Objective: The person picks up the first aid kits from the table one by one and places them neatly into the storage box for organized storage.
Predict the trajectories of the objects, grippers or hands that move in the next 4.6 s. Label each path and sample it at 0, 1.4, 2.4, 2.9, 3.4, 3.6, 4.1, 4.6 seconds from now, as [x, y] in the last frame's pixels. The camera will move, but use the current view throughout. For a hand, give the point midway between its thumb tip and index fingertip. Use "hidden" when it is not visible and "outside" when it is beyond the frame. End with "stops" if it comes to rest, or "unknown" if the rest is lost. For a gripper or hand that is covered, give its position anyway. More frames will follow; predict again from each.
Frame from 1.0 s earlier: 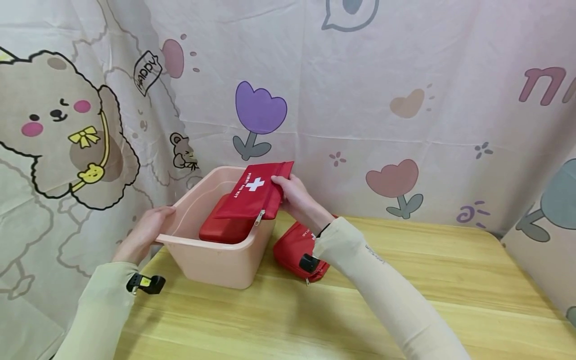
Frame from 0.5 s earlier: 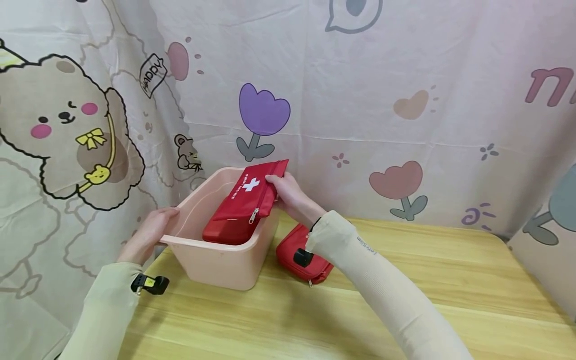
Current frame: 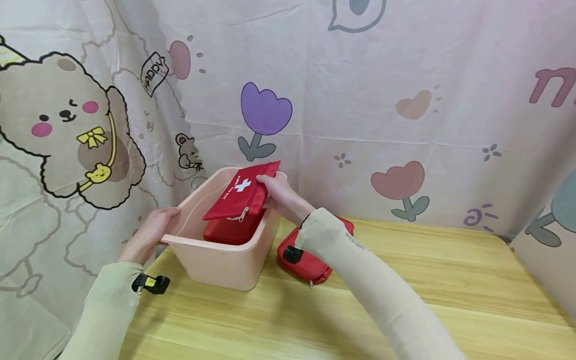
flat red first aid pouch: [242, 193] [229, 209] [222, 216] stops
right hand: [251, 174] [231, 191] unknown

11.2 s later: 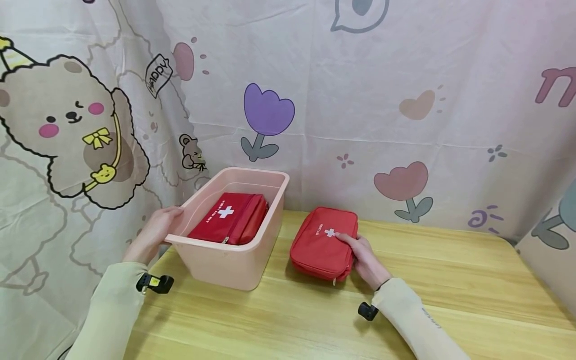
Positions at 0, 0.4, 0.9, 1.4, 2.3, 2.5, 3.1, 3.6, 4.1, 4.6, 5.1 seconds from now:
thick red zippered first aid kit: [325, 242] [329, 239] [329, 237] [328, 231] [329, 220] [329, 218] [327, 210] [325, 206] [326, 202] [322, 200] [317, 195]
right hand: [335, 234] [340, 231] [341, 227] [341, 221] [344, 208] [344, 206] [343, 198] [342, 194] [343, 191] [339, 188] [333, 184]

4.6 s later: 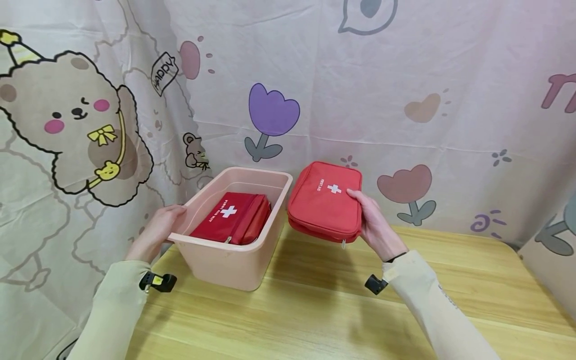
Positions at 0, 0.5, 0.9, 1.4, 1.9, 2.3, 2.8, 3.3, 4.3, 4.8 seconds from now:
thick red zippered first aid kit: [326, 201] [320, 196] [311, 192] [297, 190] [279, 189] [269, 188] [258, 189] [244, 190] [226, 202] [226, 206]
right hand: [343, 189] [337, 185] [328, 181] [314, 177] [296, 176] [286, 175] [275, 176] [261, 174] [237, 180] [238, 187]

